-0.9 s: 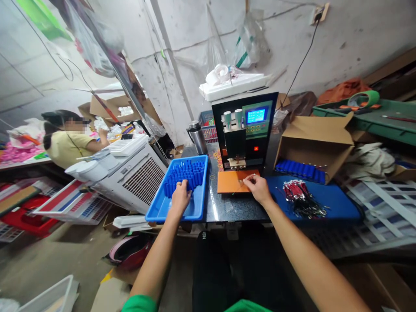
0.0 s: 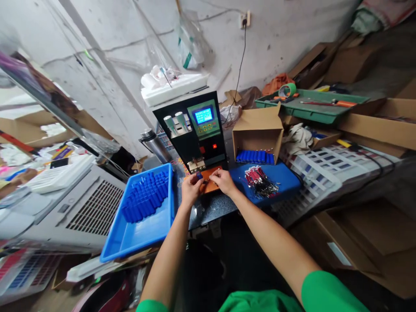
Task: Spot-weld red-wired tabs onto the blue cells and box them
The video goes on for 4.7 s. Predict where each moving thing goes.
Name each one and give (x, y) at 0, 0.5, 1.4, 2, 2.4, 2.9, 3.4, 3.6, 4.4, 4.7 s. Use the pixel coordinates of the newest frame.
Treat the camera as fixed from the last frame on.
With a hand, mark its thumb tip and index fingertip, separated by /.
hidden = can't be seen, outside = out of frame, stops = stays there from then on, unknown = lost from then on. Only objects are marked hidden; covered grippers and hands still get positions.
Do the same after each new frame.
red-wired metal tab: (212, 176) (210, 172) (206, 171) (205, 171) (206, 173) (208, 173) (209, 176) (209, 177) (212, 175) (211, 173)
left hand: (205, 179)/(203, 176) (208, 177)/(207, 174) (206, 177)/(206, 173) (206, 177)/(206, 173) (206, 178)/(206, 174) (200, 186)/(201, 185) (204, 185)/(205, 187) (205, 183)/(206, 185) (206, 180)/(205, 176) (206, 178)/(204, 183)
right hand: (210, 176)/(211, 178) (208, 171)/(210, 173) (203, 170)/(205, 173) (203, 171)/(204, 173) (204, 175)/(206, 176) (206, 174)/(211, 179) (205, 181)/(207, 182) (205, 180)/(208, 182) (211, 171)/(214, 175) (211, 170)/(214, 174)

